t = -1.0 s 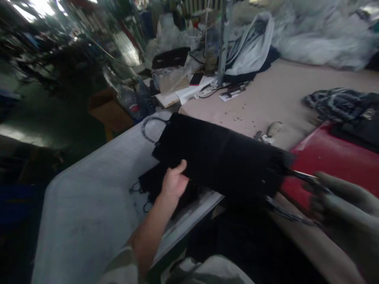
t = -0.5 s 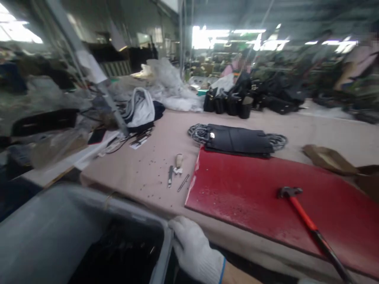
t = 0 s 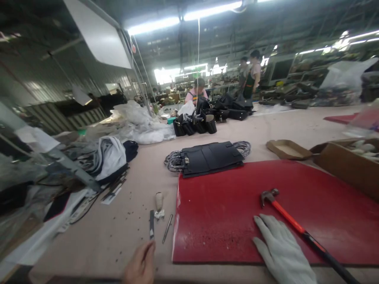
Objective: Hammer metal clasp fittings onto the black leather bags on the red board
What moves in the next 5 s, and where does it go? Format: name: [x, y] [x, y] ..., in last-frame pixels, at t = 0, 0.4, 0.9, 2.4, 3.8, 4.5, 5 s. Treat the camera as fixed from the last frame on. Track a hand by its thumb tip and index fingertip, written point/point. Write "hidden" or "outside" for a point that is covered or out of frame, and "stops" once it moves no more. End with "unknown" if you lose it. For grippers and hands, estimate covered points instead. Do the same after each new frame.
black leather bag panel with handles and clasp: [210, 157] [210, 157] [212, 159] [229, 189] [229, 198] stops
punch wrapped in white tape: [159, 204] [159, 204] [159, 204] [159, 204] [157, 196] [202, 225] [209, 238]
right hand: [258, 234]/[257, 218] [258, 235]/[257, 218] [258, 235]/[257, 218] [246, 236]/[239, 214] [247, 248]/[237, 218] [252, 248]/[239, 227] [252, 248]/[240, 226]

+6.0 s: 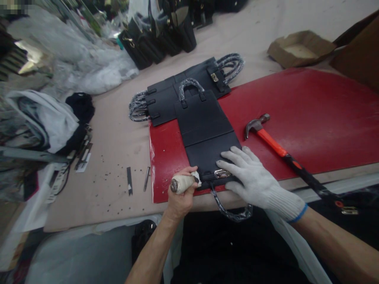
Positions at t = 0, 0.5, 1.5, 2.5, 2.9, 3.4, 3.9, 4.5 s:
claw hammer with orange and black handle: [282, 153] [282, 153] [282, 153] [291, 152] [313, 179] [270, 205] [296, 164] [287, 156]
punch wrapped in white tape: [184, 182] [183, 186] [192, 177] [195, 171] [197, 169] [199, 171] [199, 169] [203, 188]
left hand: [197, 182]/[190, 176] [195, 183]/[189, 180] [200, 180]/[200, 175] [201, 178]/[203, 173] [203, 178]/[203, 175] [203, 177]/[203, 175] [204, 177]/[204, 175] [205, 187]/[207, 179]
right hand: [231, 179]/[218, 164] [230, 179]/[218, 163] [230, 178]/[221, 162] [294, 162]/[290, 150] [308, 206]/[284, 193] [297, 220]/[295, 220] [296, 180]/[302, 185] [247, 170]/[242, 159]

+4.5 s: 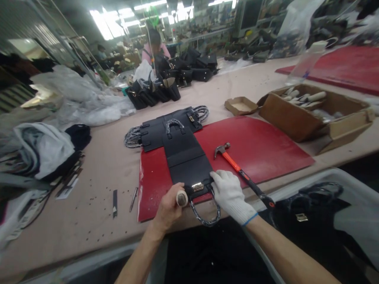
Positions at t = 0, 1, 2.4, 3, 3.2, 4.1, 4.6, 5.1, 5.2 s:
claw hammer with orange and black handle: [239, 170] [239, 170] [239, 170] [239, 170] [239, 170] [239, 170] [248, 179] [262, 173] [262, 172]
punch wrapped in white tape: [182, 198] [184, 179] [205, 177] stops
left hand: [183, 197]/[185, 190] [189, 184]/[187, 181] [206, 185]/[204, 181] [205, 184]/[203, 179] [206, 185]/[203, 180] [206, 182]/[206, 176] [206, 182]/[208, 180] stops
right hand: [214, 181]/[211, 174] [212, 188]/[209, 178] [214, 189]/[215, 177] [224, 188]/[223, 177] [241, 185]/[241, 174] [245, 185]/[242, 177] [244, 178]/[252, 189] [258, 180]/[265, 190] [258, 180]/[266, 189]

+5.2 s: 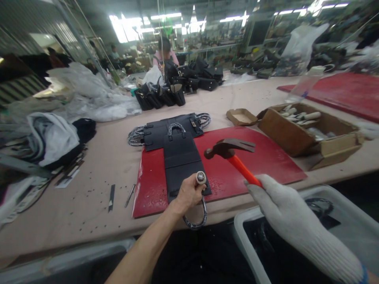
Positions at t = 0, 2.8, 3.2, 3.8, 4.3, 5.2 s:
claw hammer with orange and black handle: [253, 180] [235, 173] stops
punch wrapped in white tape: [201, 179] [87, 204] [84, 209] stops
left hand: [202, 186]/[203, 185] [96, 204]/[91, 209] [183, 195]/[180, 194] [169, 195]/[177, 195] [170, 200]/[180, 200] [176, 203]/[182, 201]
right hand: [249, 186]/[255, 195] [203, 189]/[199, 180] [197, 190]/[198, 187] [195, 188]/[194, 190] [204, 191]/[199, 196] [198, 192]/[193, 181]

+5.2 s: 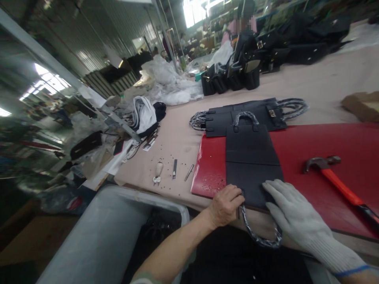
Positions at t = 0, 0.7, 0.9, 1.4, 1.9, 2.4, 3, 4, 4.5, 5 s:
claw hammer with orange and black handle: [349, 196] [349, 196] [349, 196] [349, 196] [349, 196] [349, 196] [349, 196] [353, 205] outside outside
flat metal chisel: [175, 168] [175, 168] [175, 169] [208, 171] [218, 177] [244, 191] [245, 191] [253, 192] [256, 190] [257, 190]
left hand: [238, 201]/[244, 201] [178, 169]/[173, 170] [179, 170]/[175, 170] [210, 174]/[206, 172] [222, 179]/[219, 177] [246, 194]/[247, 191] [247, 194]/[248, 192] [251, 194]/[257, 193] stops
right hand: [270, 202]/[264, 185] [267, 204]/[262, 185] [267, 207]/[262, 186] [266, 206]/[261, 187] [266, 205]/[262, 187] [266, 205]/[262, 186] [266, 205]/[262, 187] [352, 211]/[356, 206] [359, 198]/[340, 205] [371, 236]/[355, 228]

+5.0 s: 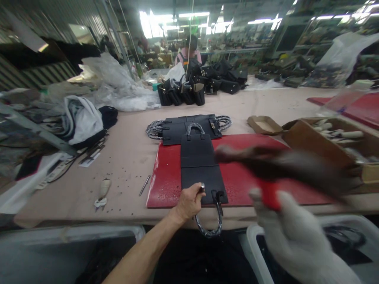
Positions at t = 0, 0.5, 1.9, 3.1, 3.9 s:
claw hammer with orange and black handle: [274, 199] [245, 194] [221, 180] [221, 180] [227, 178]
right hand: [253, 203]/[249, 200] [238, 196]/[241, 204] [216, 184]/[220, 185] [216, 184]/[220, 184] [224, 176]/[226, 185]

